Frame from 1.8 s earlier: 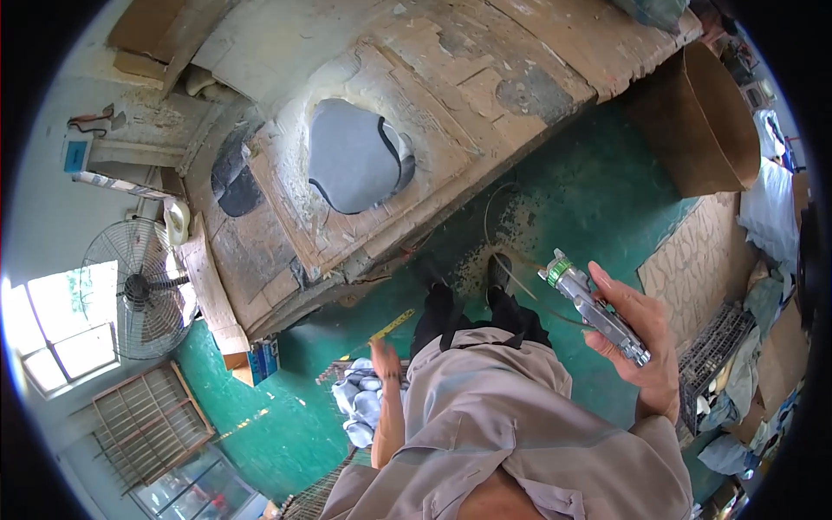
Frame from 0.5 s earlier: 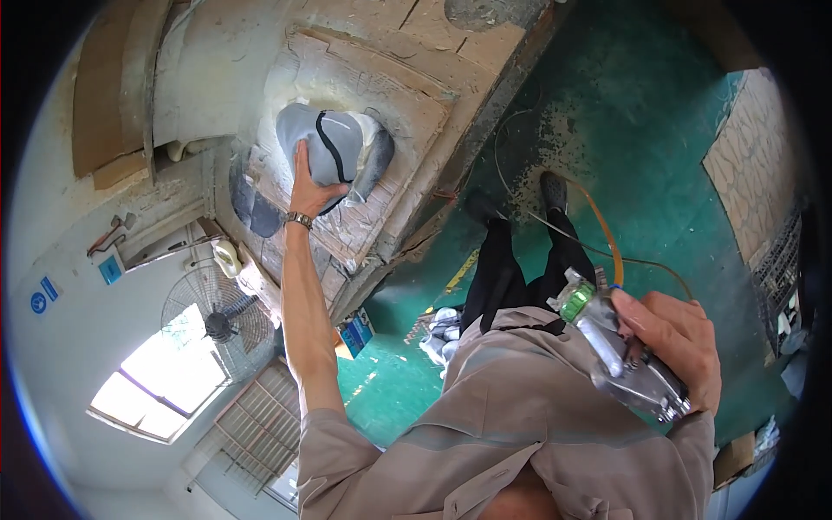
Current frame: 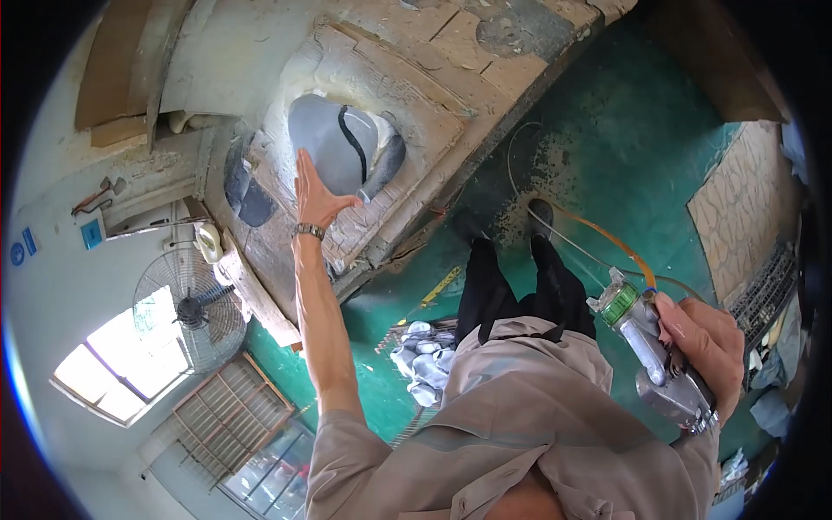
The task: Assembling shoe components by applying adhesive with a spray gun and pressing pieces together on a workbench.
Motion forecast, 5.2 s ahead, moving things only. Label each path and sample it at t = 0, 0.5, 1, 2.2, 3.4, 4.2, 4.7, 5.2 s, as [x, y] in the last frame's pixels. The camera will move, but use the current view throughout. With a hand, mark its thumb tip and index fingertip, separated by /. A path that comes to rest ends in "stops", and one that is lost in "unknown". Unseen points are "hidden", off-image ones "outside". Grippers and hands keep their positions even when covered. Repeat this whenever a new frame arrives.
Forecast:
metal spray gun with green collar: [647, 344] [596, 368] [418, 464] [402, 507] [557, 468] [409, 418] [423, 417] [478, 423]
left hand: [358, 204]/[300, 152] [443, 319]/[432, 313] [444, 330]/[443, 325] [439, 338]/[440, 332] [443, 308]/[441, 302] [384, 189]/[390, 186] [390, 192]/[393, 197] [384, 189]/[379, 201]
right hand: [636, 369]/[660, 292] [607, 378]/[598, 301] [431, 481]/[402, 440] [419, 513]/[387, 503] [560, 479]/[567, 442] [406, 440]/[404, 369] [427, 435]/[407, 371] [497, 437]/[451, 394]

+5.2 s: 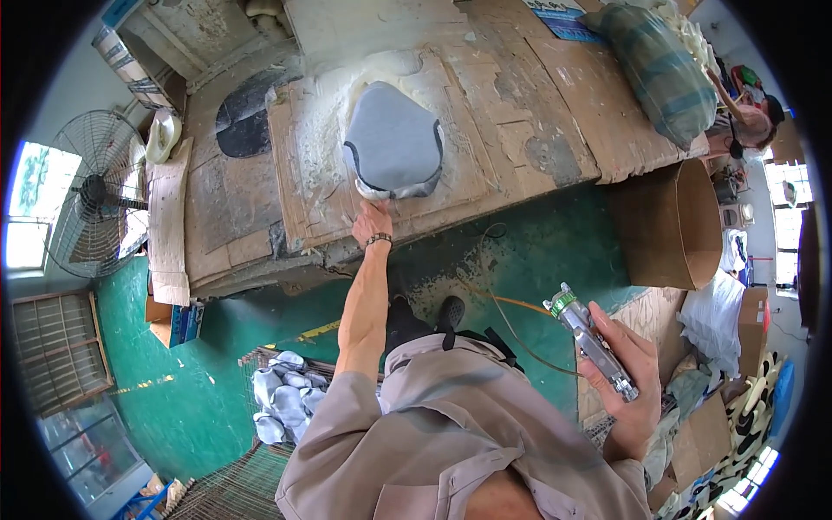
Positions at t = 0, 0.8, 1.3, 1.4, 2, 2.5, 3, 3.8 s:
metal spray gun with green collar: [590, 343] [580, 340] [582, 357] [590, 357] [598, 364] [601, 373] [591, 366] [633, 355]
left hand: [384, 202]/[369, 209] [357, 215]/[397, 201] [366, 223]/[396, 218] [367, 222]/[395, 216] [340, 194]/[376, 193] [326, 192]/[362, 196] [292, 188]/[287, 204] [350, 372]/[352, 375]
right hand: [584, 369]/[595, 307] [569, 362]/[580, 310] [573, 374]/[585, 327] [578, 374]/[592, 328] [588, 380]/[605, 339] [588, 389]/[608, 350] [582, 379]/[598, 341] [614, 382]/[631, 319]

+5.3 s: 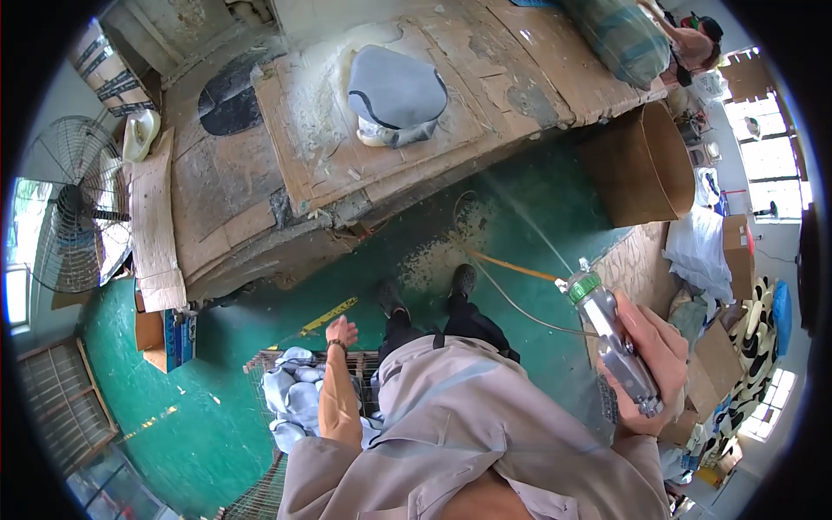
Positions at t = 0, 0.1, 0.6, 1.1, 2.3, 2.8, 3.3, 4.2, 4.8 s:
metal spray gun with green collar: [611, 338] [614, 336] [675, 265] [687, 242] [686, 228] [680, 231] [657, 193] [641, 123] [623, 106]
gray fabric shoe piece with black trim: [397, 88] [397, 88] [397, 88] [397, 88] [397, 83] [393, 86] [405, 65] [461, 32] [461, 32]
gray fabric shoe piece with black trim: hidden hidden hidden hidden hidden hidden [363, 123] [363, 123] [376, 87]
left hand: [344, 313]/[344, 317] [349, 301]/[348, 304] [387, 297]/[385, 300] [398, 271]/[393, 271] [373, 96]/[365, 87] [379, 100]/[368, 92] [393, 47]/[388, 40] [492, 97]/[475, 65] [416, 111]/[410, 72]
right hand: [601, 350]/[624, 288] [615, 349]/[630, 288] [669, 284]/[671, 239] [686, 254]/[685, 209] [693, 241]/[684, 206] [680, 251]/[676, 199] [660, 214]/[654, 169] [645, 138]/[635, 108] [633, 124]/[614, 83]

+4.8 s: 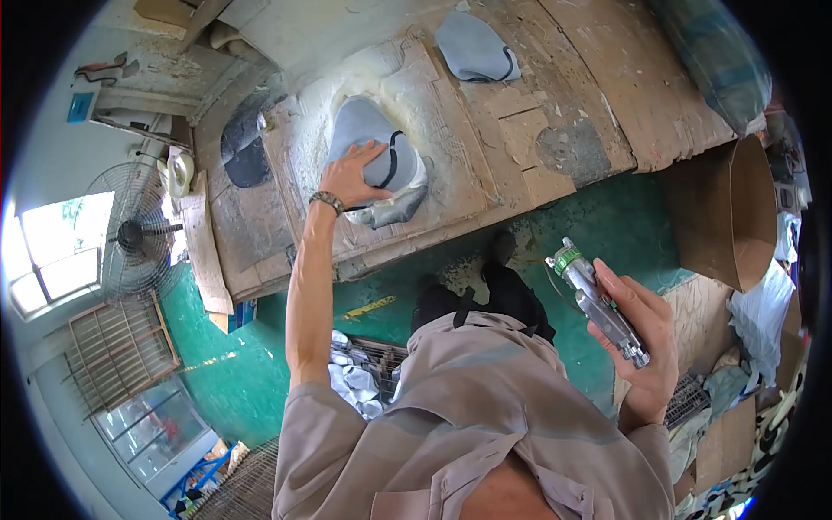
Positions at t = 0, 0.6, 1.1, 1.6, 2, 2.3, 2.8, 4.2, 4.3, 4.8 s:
metal spray gun with green collar: [598, 304] [470, 437] [392, 474] [324, 480] [281, 475] [287, 485] [349, 505] [492, 431] [504, 427] [514, 460]
gray fabric shoe piece with black trim: [365, 146] [364, 170] stops
left hand: [388, 197]/[384, 143] [358, 237]/[331, 209] [381, 337]/[377, 329] [374, 320]/[376, 318] [377, 331]/[379, 329] [378, 340]/[380, 338] [381, 335]/[383, 332] [409, 318]/[409, 315] stops
right hand: [604, 331]/[601, 259] [476, 453]/[477, 398] [385, 489]/[403, 460] [334, 489]/[313, 465] [286, 481]/[270, 462] [293, 489]/[279, 475] [366, 510]/[338, 494] [500, 442]/[490, 403] [506, 438]/[503, 392] [527, 464]/[534, 426]

